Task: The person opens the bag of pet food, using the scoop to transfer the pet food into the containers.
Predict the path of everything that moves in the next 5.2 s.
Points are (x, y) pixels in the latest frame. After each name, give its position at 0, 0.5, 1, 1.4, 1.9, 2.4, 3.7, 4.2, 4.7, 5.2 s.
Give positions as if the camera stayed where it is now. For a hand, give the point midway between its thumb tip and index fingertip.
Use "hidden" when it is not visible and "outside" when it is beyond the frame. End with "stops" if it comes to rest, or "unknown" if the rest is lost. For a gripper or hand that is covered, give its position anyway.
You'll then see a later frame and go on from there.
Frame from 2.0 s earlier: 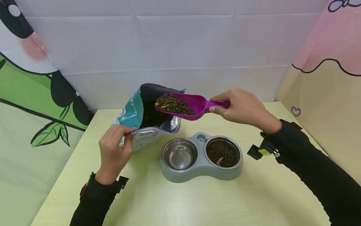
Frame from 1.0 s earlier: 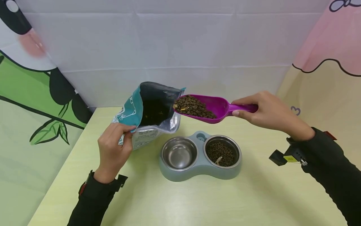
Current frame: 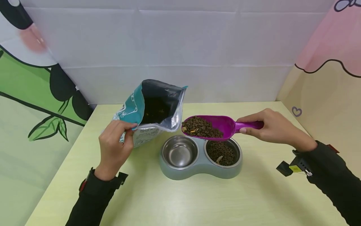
purple plastic scoop: (220, 127) (218, 135) (210, 140) (207, 141) (205, 142) (204, 142) hidden (202, 139) (199, 137) (197, 136)
right hand: (233, 129) (229, 136) (220, 139) (216, 140) (214, 140) (212, 139) unknown

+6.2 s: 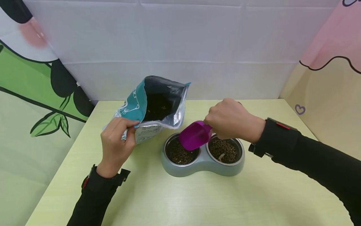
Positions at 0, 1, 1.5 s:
purple plastic scoop: (197, 134) (213, 118) hidden
right hand: (211, 127) (226, 114) unknown

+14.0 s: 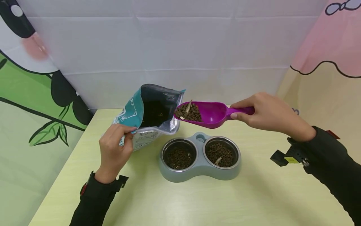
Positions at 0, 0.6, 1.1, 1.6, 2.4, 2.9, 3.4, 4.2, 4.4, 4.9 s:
purple plastic scoop: (212, 114) (215, 123) (216, 133) (210, 141) (205, 142) (203, 141) (206, 140) (210, 137) (216, 134) (232, 135)
right hand: (224, 116) (228, 124) (226, 133) (218, 140) (212, 140) (213, 138) unknown

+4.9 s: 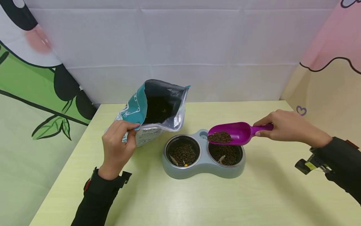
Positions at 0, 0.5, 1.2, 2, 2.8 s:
purple plastic scoop: (238, 133) (251, 137) (251, 138) (248, 135) (246, 135)
right hand: (247, 133) (260, 138) (260, 137) (260, 135) (260, 132)

